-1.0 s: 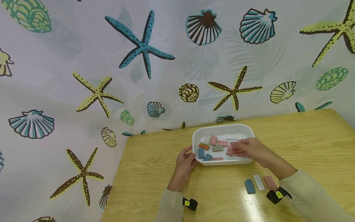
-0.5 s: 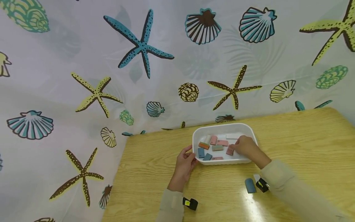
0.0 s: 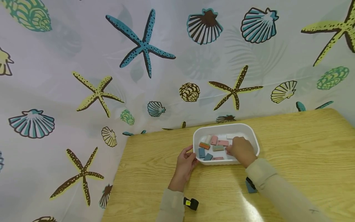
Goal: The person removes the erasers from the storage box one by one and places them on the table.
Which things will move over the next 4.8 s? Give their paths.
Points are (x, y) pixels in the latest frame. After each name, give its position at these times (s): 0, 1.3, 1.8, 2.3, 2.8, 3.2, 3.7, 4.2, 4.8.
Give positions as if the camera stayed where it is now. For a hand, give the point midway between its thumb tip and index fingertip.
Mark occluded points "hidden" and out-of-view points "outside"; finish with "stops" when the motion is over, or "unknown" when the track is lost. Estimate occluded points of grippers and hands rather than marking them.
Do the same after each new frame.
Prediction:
dusty pink eraser: (228, 150) (229, 149) (231, 142) (235, 147) (238, 171) (237, 178) (237, 182) stops
right hand: (229, 147) (226, 147) (229, 140) (234, 144) (236, 168) (237, 177) (237, 182) (237, 183) (229, 178)

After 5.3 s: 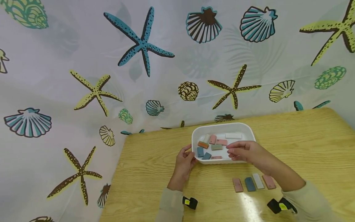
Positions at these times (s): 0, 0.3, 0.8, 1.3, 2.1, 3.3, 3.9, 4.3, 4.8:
long white eraser: (234, 136) (234, 136) (234, 136) (228, 136) (222, 142) (221, 171) (224, 176) (224, 179) (222, 182)
right hand: (228, 147) (230, 136) (230, 134) (230, 134) (223, 139) (219, 165) (223, 173) (223, 178) (224, 181)

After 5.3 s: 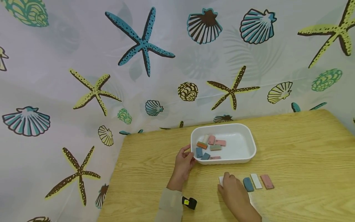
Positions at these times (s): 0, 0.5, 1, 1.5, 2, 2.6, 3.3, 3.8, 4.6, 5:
gray-green eraser: (216, 148) (216, 148) (216, 148) (216, 148) (212, 147) (212, 147) (211, 149) (220, 147) (256, 163) (277, 170)
right hand: (222, 180) (211, 160) (216, 138) (215, 144) (214, 145) (212, 145) (209, 145) (218, 143) (254, 160) (271, 167)

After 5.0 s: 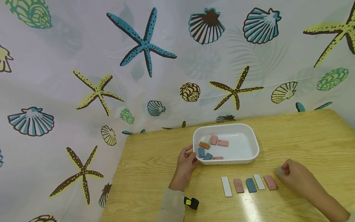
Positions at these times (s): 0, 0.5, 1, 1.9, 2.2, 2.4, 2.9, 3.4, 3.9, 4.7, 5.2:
gray-green eraser: (280, 171) (282, 178) (283, 180) hidden hidden hidden hidden hidden hidden (283, 182) (283, 182)
pink eraser: (223, 143) (223, 143) (223, 143) (223, 143) (223, 143) (223, 143) (219, 142) (218, 143) (213, 149) (210, 175) (211, 181)
right hand: (275, 168) (278, 174) (277, 170) (229, 145) (223, 142) (221, 141) (220, 141) (216, 143) (210, 146) (207, 168) (211, 177)

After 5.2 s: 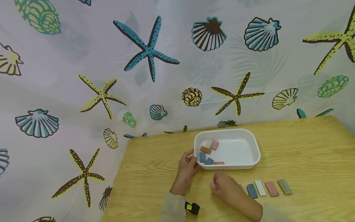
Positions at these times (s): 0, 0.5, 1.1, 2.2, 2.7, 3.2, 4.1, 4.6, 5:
pink eraser: (212, 186) (211, 189) hidden (214, 193) stops
blue eraser: (209, 162) (209, 162) (209, 162) (209, 162) (209, 162) (208, 162) (213, 151) (232, 150) (251, 157)
right hand: (212, 181) (212, 188) (209, 185) (209, 159) (208, 161) (206, 162) (211, 151) (231, 151) (247, 153)

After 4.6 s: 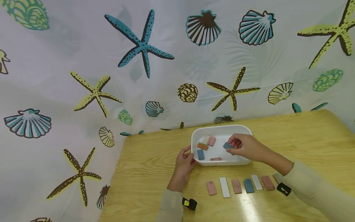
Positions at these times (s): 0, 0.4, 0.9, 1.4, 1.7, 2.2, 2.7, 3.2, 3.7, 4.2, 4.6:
blue eraser: (228, 146) (246, 152) (261, 171) (280, 195) (285, 202) stops
right hand: (226, 147) (242, 149) (257, 170) (276, 193) (279, 199) (279, 197) (274, 186) (239, 156) (222, 151) (210, 155) (209, 157)

